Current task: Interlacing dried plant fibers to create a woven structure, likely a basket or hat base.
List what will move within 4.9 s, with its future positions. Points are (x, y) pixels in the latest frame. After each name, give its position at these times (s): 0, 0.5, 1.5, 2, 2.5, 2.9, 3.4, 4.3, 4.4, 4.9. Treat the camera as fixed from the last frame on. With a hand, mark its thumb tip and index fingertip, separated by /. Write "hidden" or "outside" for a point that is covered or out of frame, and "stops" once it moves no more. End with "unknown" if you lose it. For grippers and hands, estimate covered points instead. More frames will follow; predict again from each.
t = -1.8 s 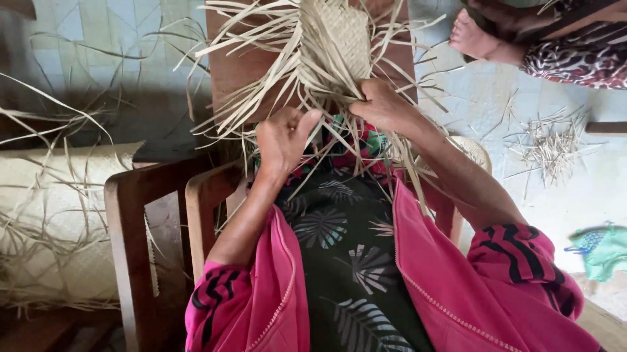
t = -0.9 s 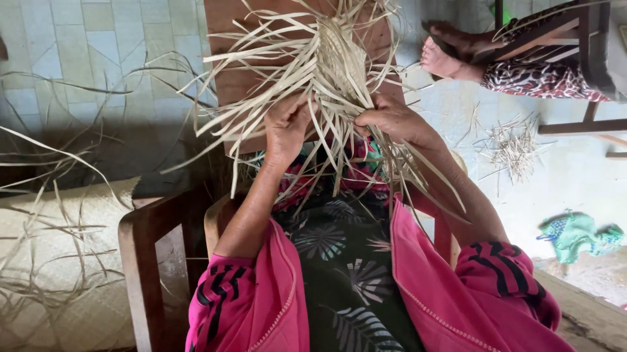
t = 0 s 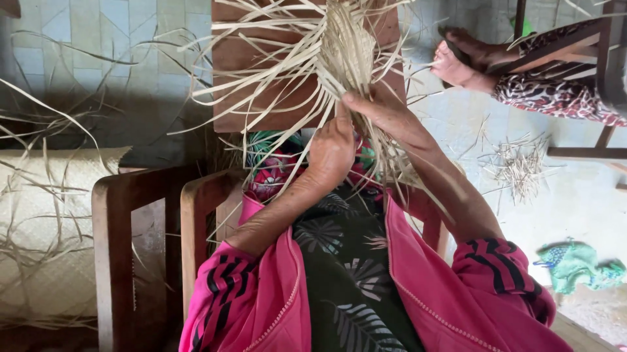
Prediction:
partly woven straw piece with loose strands: (343, 57) (355, 64) (342, 63) (349, 51) (349, 57) (339, 57) (347, 48) (361, 43) (360, 42) (365, 45)
left hand: (355, 129)/(344, 108) (343, 151)/(356, 139) (135, 8)/outside unknown
right hand: (326, 92)/(336, 101) (360, 92)/(368, 100) (360, 106)/(356, 103) (365, 91)/(367, 86) (369, 98)/(366, 92) (359, 96)/(359, 94) (377, 75)/(370, 60) (337, 99)/(343, 109) (337, 100)/(348, 99) (331, 91)/(334, 86)

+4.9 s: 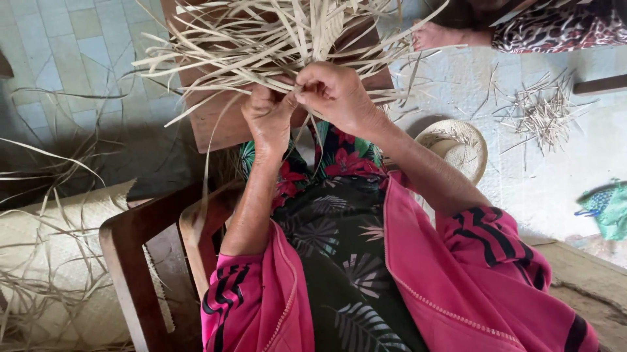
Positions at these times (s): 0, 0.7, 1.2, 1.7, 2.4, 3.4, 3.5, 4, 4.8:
partly woven straw piece with loose strands: (321, 37) (316, 43) (322, 46) (318, 49) (316, 50) (319, 40) stops
left hand: (303, 91)/(291, 100) (307, 87)/(306, 98) (307, 88)/(304, 112) (313, 100)/(302, 101) (309, 101)/(309, 100) (308, 86)/(305, 95) (307, 90)/(301, 92) (309, 83)/(302, 83) (302, 76)/(307, 86)
right hand: (298, 95)/(297, 90) (326, 91)/(337, 107) (315, 112)/(322, 118) (312, 110)/(319, 116) (309, 106)/(320, 115) (300, 85)/(304, 83) (291, 75)/(293, 81) (291, 75)/(304, 82) (304, 88)/(308, 85)

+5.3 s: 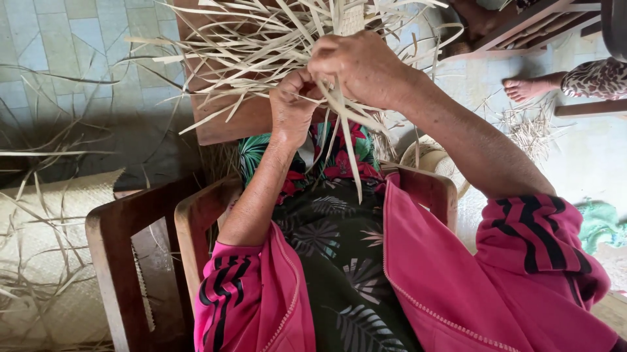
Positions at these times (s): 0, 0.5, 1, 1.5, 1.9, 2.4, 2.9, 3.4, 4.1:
partly woven straw piece with loose strands: (337, 41) (338, 43) (341, 40) (341, 41) (342, 42) (339, 50) (341, 54) stops
left hand: (328, 88)/(325, 80) (324, 81)/(320, 93) (324, 86)/(321, 90) (325, 88)/(319, 93) (336, 95)/(337, 87) (320, 82)/(318, 92) (317, 86)/(310, 95) (316, 91)/(286, 105) (328, 107)/(324, 98)
right hand: (330, 68)/(315, 77) (317, 73)/(306, 73) (332, 59)/(332, 77) (320, 56)/(330, 73) (316, 73)/(318, 73) (327, 105)/(326, 106) (331, 107)/(327, 102) (315, 66)/(320, 73) (312, 65)/(312, 68)

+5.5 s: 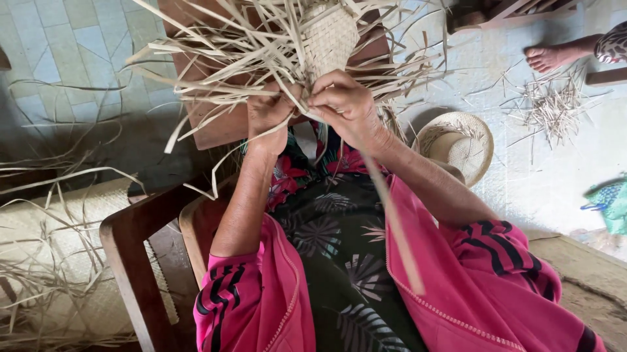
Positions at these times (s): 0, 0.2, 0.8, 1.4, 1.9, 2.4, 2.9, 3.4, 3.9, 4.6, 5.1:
partly woven straw piece with loose strands: (323, 49) (322, 47) (318, 53) (322, 53) (323, 52) (325, 55) (329, 59) (331, 60) (326, 60) (325, 57) (328, 56)
left hand: (300, 88)/(300, 100) (296, 84)/(300, 88) (288, 81)/(290, 88) (312, 95)/(300, 98) (302, 92)/(300, 104) (309, 88)/(306, 97) (280, 93)/(286, 108) (302, 110)/(304, 118) (305, 113)/(306, 117) (309, 109)/(310, 113) (312, 102)/(316, 95)
right hand: (306, 107)/(308, 105) (298, 124)/(299, 90) (313, 157)/(311, 160) (309, 106)/(302, 94) (305, 106)/(313, 102) (303, 117)/(281, 100) (312, 113)/(322, 127) (318, 112)/(322, 125) (313, 112)/(317, 127) (308, 109)/(307, 87) (306, 96)/(327, 98)

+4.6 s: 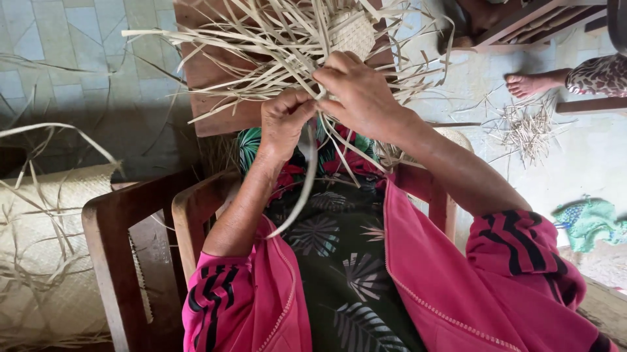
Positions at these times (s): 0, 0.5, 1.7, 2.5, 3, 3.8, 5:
left hand: (319, 102)/(319, 106) (321, 96)/(326, 89) (325, 99)/(321, 90) (314, 91)/(311, 97) (313, 90)/(313, 94) (321, 97)/(314, 100) (317, 95)/(317, 100)
right hand: (316, 103)/(318, 80) (315, 90)/(337, 92) (303, 86)/(318, 88) (316, 82)/(318, 89) (312, 94)/(318, 91) (306, 77)/(320, 83) (302, 76)/(317, 77)

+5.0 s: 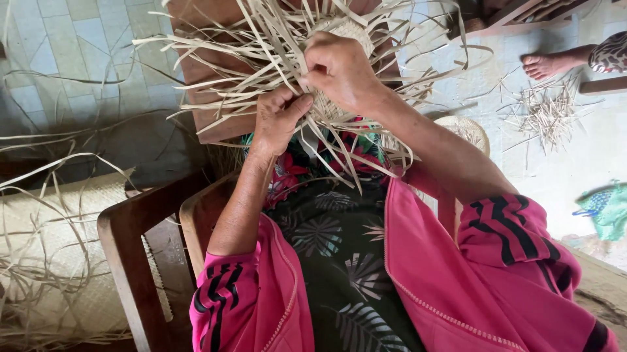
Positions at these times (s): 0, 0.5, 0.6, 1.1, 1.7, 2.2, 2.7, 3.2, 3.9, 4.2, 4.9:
left hand: (312, 97)/(313, 102) (320, 100)/(316, 107) (318, 96)/(311, 102) (310, 98)/(303, 112) (319, 96)/(307, 97) (316, 97)/(308, 106) (313, 104)/(306, 100) (307, 108)/(306, 105) (314, 103)/(310, 110) (308, 97)/(293, 112) (309, 110)/(310, 115)
right hand: (297, 79)/(312, 78) (328, 124)/(327, 130) (327, 125)/(323, 133) (319, 112)/(326, 101) (322, 106)/(307, 91) (326, 89)/(312, 72) (316, 115)/(320, 126) (316, 115)/(319, 126) (306, 97)/(306, 99) (305, 98)/(304, 99) (315, 110)/(309, 107)

